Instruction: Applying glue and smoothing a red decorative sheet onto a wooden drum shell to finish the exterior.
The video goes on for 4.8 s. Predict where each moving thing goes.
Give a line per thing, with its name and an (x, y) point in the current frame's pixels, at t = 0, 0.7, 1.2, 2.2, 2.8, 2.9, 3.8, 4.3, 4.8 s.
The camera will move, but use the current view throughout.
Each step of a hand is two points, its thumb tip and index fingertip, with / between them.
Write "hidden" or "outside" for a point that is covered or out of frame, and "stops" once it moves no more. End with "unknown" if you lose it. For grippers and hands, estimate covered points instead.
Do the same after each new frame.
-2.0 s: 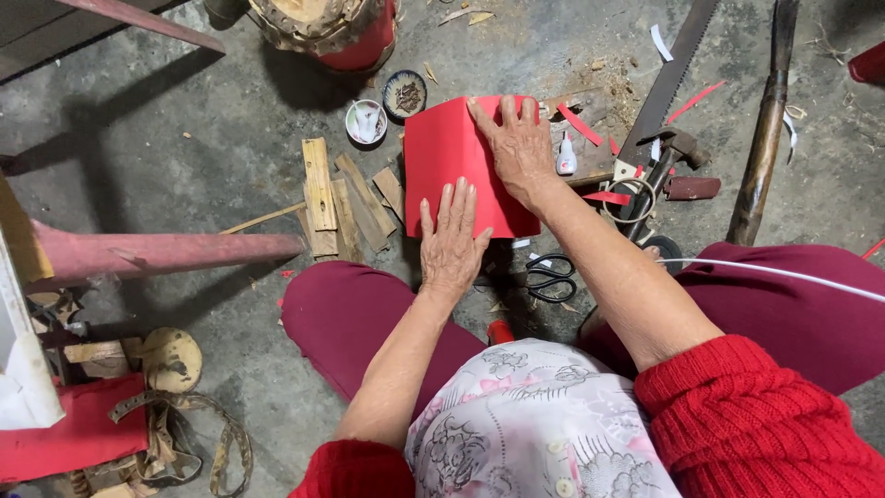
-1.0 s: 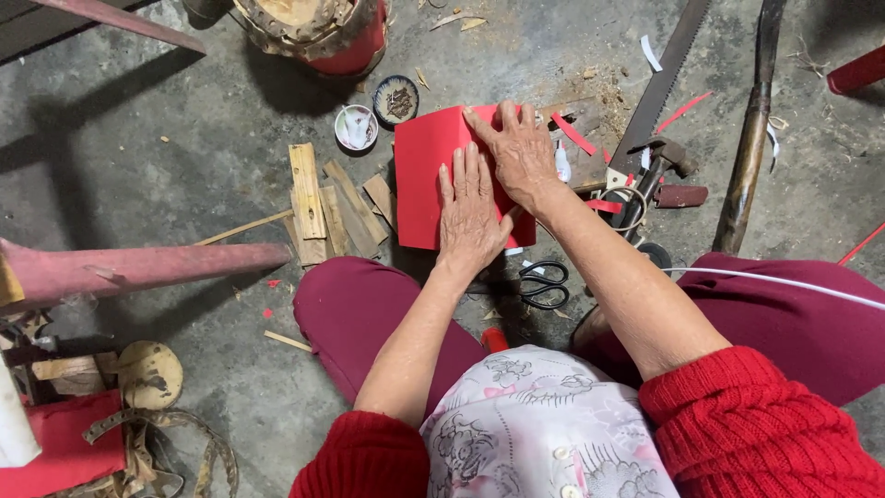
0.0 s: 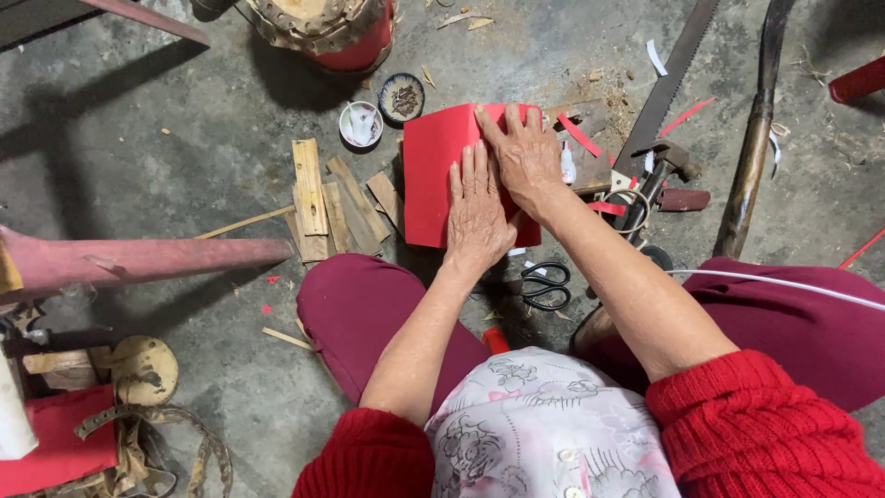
left hand: (527, 214)/(493, 157) (522, 217)/(502, 167) (405, 237)/(402, 206) (462, 230)/(454, 205) (470, 231)/(457, 205) (471, 231)/(458, 205) (490, 212)/(486, 179) (480, 193)/(481, 170) (481, 159)/(476, 130)
right hand: (508, 151)/(479, 110) (522, 159)/(485, 129) (539, 156)/(481, 121) (466, 216)/(482, 130) (468, 214)/(485, 130) (468, 214)/(485, 129) (482, 147)/(475, 115) (482, 143)/(475, 110) (489, 138)/(475, 108)

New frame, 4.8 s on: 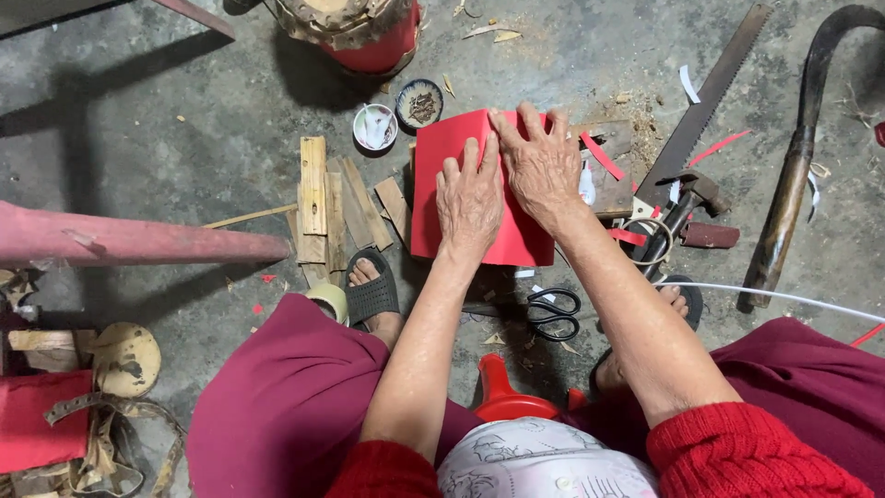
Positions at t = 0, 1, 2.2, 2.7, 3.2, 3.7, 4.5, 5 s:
red decorative sheet: (485, 185) (480, 190) (512, 207) (501, 199) (483, 188) (499, 191) (497, 207) (504, 219)
wooden drum shell: hidden hidden hidden (495, 126) (474, 108) (496, 115) (484, 135) (481, 139)
left hand: (494, 167)/(492, 136) (493, 167)/(488, 149) (482, 175)/(449, 146) (478, 185)/(458, 152) (469, 183)/(404, 124) (490, 194)/(423, 129) (480, 203)/(446, 159) (511, 232)/(465, 138)
right hand: (505, 147)/(493, 114) (476, 105)/(514, 128) (524, 133)/(537, 151) (570, 76)/(538, 126) (551, 64)/(508, 88) (600, 50)/(547, 33) (544, 109)/(543, 59) (518, 143)/(531, 67)

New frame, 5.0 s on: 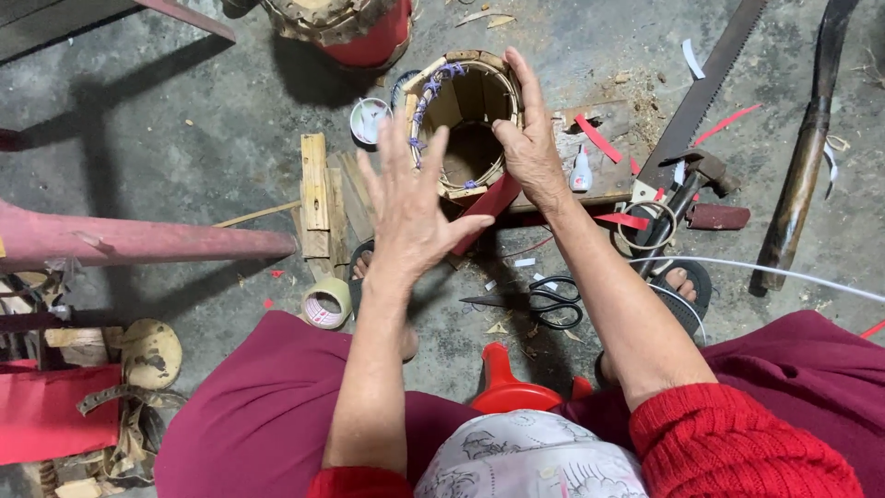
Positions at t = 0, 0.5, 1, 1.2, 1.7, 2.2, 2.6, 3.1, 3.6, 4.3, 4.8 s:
red decorative sheet: (491, 208) (505, 185) (466, 154) (469, 152) (465, 153) (465, 150) (463, 146) (461, 145) (459, 153) (468, 168) (473, 200)
wooden drum shell: (465, 127) (465, 120) (469, 213) (479, 207) (476, 209) (478, 207) (441, 217) (435, 219) (455, 218) hidden hidden
left hand: (498, 220)/(444, 127) (493, 193)/(473, 186) (408, 147)/(407, 144) (414, 151)/(411, 150) (418, 162)/(409, 169) (434, 174)/(415, 161) (432, 174)/(406, 149) (433, 176)/(420, 151) (422, 172)/(419, 157) (415, 180)/(413, 169) (421, 207)/(420, 205)
right hand: (503, 130)/(510, 51) (518, 95)/(536, 40) (603, 62)/(576, 66) (562, 89)/(549, 88) (506, 138)/(520, 112) (509, 136)/(519, 108) (426, 194)/(436, 141) (429, 177)/(434, 155) (440, 160)/(447, 108) (499, 145)/(529, 140) (509, 199)/(514, 179)

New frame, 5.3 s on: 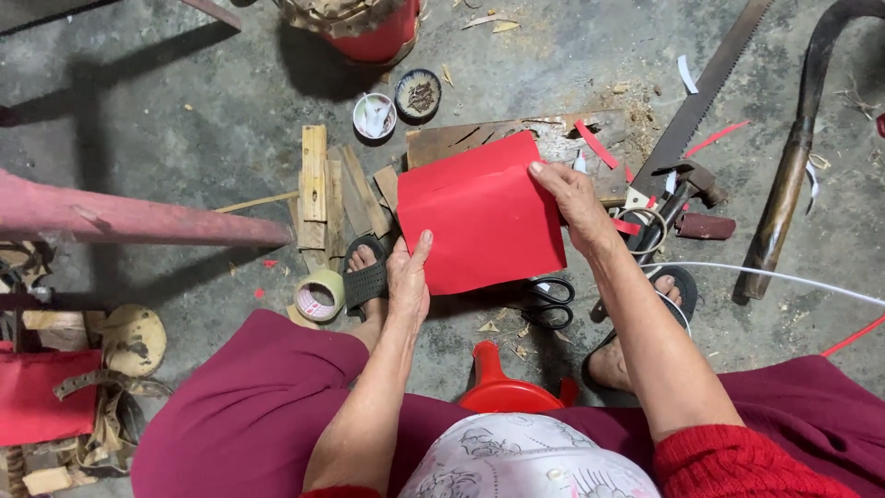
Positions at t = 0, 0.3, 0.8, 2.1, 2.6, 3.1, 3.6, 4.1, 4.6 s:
red decorative sheet: (480, 214) (481, 213) (485, 174) (480, 150) (496, 143) (489, 141) (482, 136) (487, 141) (480, 140)
left hand: (423, 232)/(418, 228) (427, 221)/(423, 219) (423, 186)/(423, 192) (443, 152)/(413, 120) (502, 158)/(488, 103) (504, 167)/(475, 98) (492, 148)/(456, 87) (508, 167)/(479, 99) (497, 169)/(477, 94)
right hand: (530, 166)/(530, 176) (532, 163)/(534, 172) (622, 124)/(582, 126) (517, 150)/(520, 164) (536, 136)/(546, 151) (540, 115)/(546, 122) (535, 131)/(538, 135) (529, 133)/(534, 148) (529, 148)/(520, 147)

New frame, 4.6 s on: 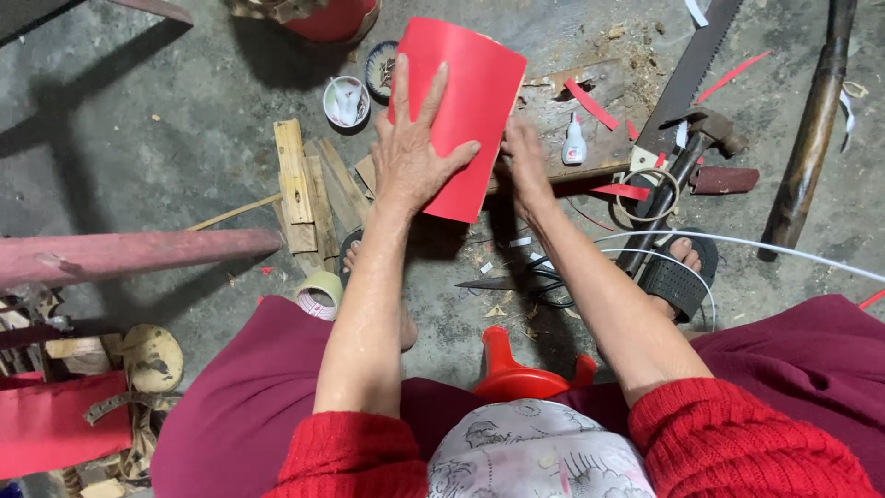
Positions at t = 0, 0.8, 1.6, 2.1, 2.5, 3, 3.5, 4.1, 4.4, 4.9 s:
red decorative sheet: (454, 118) (424, 118) (441, 117) (441, 119) (444, 119) (439, 134) (454, 137) (451, 133) (456, 133) (464, 130)
wooden drum shell: hidden (462, 83) (477, 84) (480, 93) (475, 84) (446, 82) (458, 82) stops
left hand: (476, 150)/(440, 67) (439, 123)/(377, 82) (464, 84)/(446, 26) (468, 59)/(426, 17) (454, 46)/(410, 17) (394, 70)/(367, 80) (407, 71)/(377, 85) (338, 86)/(380, 91) (396, 110)/(387, 116) (392, 100)/(384, 110)
right hand: (510, 120)/(502, 118) (479, 103)/(493, 77) (468, 126)/(496, 76) (541, 167)/(534, 173) (485, 176)/(485, 153) (498, 140)/(485, 136) (532, 130)/(543, 138) (537, 119)/(547, 125) (533, 114)/(540, 120) (543, 111)/(550, 122)

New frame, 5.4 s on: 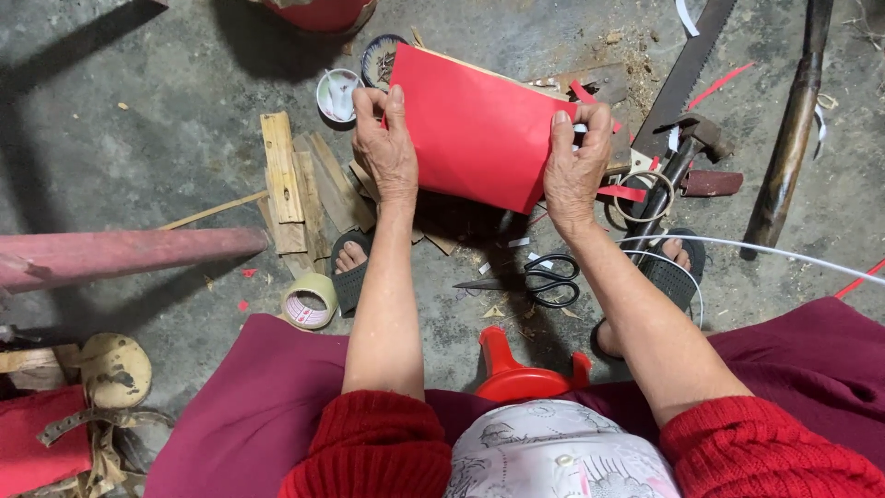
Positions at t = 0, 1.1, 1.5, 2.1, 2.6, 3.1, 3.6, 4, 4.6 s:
red decorative sheet: (480, 129) (465, 124) (463, 125) (470, 144) (471, 140) (474, 119) (474, 106) (475, 105) (467, 155)
wooden drum shell: (487, 73) (487, 73) (487, 73) (487, 73) (487, 83) (499, 63) (497, 51) (496, 50) (481, 96)
black-handled scissors: (528, 282) (528, 282) (528, 282) (528, 282) (528, 282) (524, 282) (522, 284) (512, 300) (532, 311)
left hand: (392, 89)/(388, 113) (402, 165)/(397, 138) (400, 163)/(394, 145) (420, 142)/(402, 108) (498, 141)/(502, 98) (517, 106)/(512, 73) (518, 84)/(509, 49) (523, 76)/(510, 45) (503, 159)/(499, 113)
right hand: (566, 115)/(571, 128) (473, 67)/(491, 74) (464, 72)/(482, 76) (451, 91)/(472, 93) (630, 52)/(619, 63) (533, 300)/(518, 284) (564, 283)/(539, 268) (549, 314)/(527, 288) (523, 341)/(527, 302)

